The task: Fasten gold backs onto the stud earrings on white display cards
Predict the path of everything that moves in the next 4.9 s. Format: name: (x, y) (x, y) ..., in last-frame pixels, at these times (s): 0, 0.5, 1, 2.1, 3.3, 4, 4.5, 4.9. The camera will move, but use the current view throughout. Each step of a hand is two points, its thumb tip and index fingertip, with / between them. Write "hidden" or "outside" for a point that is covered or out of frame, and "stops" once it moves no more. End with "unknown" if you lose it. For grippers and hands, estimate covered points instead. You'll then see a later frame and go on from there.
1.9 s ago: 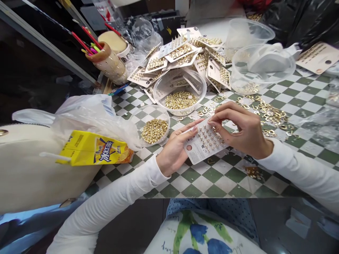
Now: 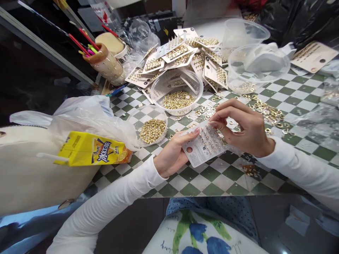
left hand: (202, 127)/(209, 126) (199, 128)/(207, 126) (200, 127)/(206, 122) (201, 128)/(208, 122) (201, 130)/(205, 119) (203, 132)/(207, 122) stops

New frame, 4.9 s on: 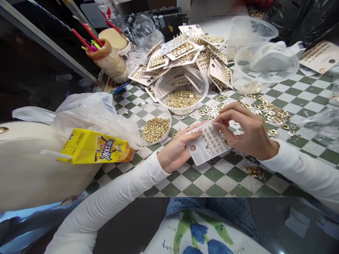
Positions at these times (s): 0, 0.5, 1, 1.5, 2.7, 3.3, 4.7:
left hand: (206, 131)/(212, 120) (207, 131)/(211, 123) (204, 128)/(208, 119) (205, 129)/(210, 119) (206, 132)/(212, 130) (207, 132)/(214, 124) (206, 132)/(211, 123)

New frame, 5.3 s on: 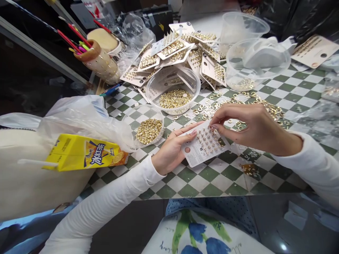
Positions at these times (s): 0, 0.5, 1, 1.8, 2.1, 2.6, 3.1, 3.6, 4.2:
white earring display card: (204, 143) (204, 144) (203, 143) (197, 134) (198, 135) (198, 134) (197, 134) (198, 131) (195, 123)
small gold earring back: hidden hidden hidden (224, 115) (226, 111) (226, 105) (227, 101) (218, 108) (213, 110)
left hand: (201, 132)/(206, 122) (201, 132)/(206, 123) (200, 132)/(206, 123) (192, 123)/(196, 112) (192, 123)/(195, 112) (193, 123)/(196, 112) (193, 123)/(196, 112) (199, 124)/(201, 109) (197, 124)/(209, 100)
right hand: (216, 126)/(214, 127) (215, 128)/(212, 131) (211, 130)/(211, 134) (225, 116)/(226, 117) (229, 112)/(226, 111) (228, 108)/(227, 105) (228, 104)/(230, 100) (222, 108)/(234, 104) (214, 114)/(241, 122)

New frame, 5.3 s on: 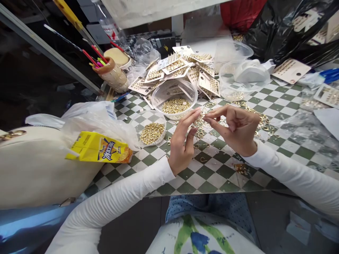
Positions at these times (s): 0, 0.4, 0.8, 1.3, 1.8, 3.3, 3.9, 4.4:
white earring display card: (192, 127) (191, 127) (192, 127) (192, 127) (192, 127) (194, 125) (191, 121) (211, 127)
left hand: (195, 130)/(205, 113) (195, 130)/(205, 113) (196, 130)/(205, 112) (196, 130)/(205, 112) (197, 130)/(206, 113) (197, 130)/(205, 111) (194, 128)/(206, 117) (210, 144)/(217, 141)
right hand: (207, 120)/(232, 133) (209, 120)/(232, 133) (208, 120)/(232, 132) (208, 119)/(232, 133) (209, 120)/(232, 133) (206, 120)/(205, 117) (216, 108)/(213, 108) (213, 116)/(222, 126)

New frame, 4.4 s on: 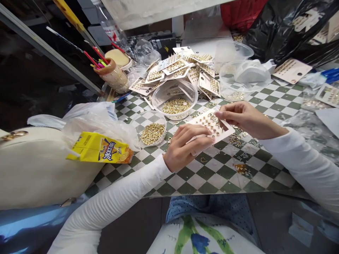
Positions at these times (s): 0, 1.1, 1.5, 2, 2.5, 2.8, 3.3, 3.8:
white earring display card: (212, 127) (207, 122) (206, 113) (202, 112) (200, 111) (198, 109) (199, 111) (199, 114)
left hand: (210, 145)/(217, 141) (219, 155)/(196, 109) (201, 129)/(180, 106) (193, 126)/(175, 103) (195, 124)/(191, 117) (201, 126)/(190, 117) (192, 121)/(193, 119) (199, 125)/(192, 119)
right hand: (213, 116)/(223, 126) (218, 105)/(224, 116) (222, 98)/(227, 111) (214, 109)/(213, 114) (205, 118)/(201, 119) (206, 117)/(204, 121) (207, 116)/(202, 134) (205, 117)/(203, 135)

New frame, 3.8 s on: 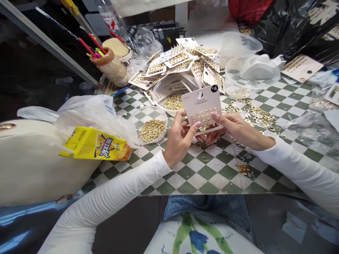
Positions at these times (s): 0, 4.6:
white earring display card: (203, 111) (216, 83)
left hand: (203, 122)/(195, 116) (193, 115)/(199, 121)
right hand: (210, 115)/(206, 134) (225, 114)/(227, 112)

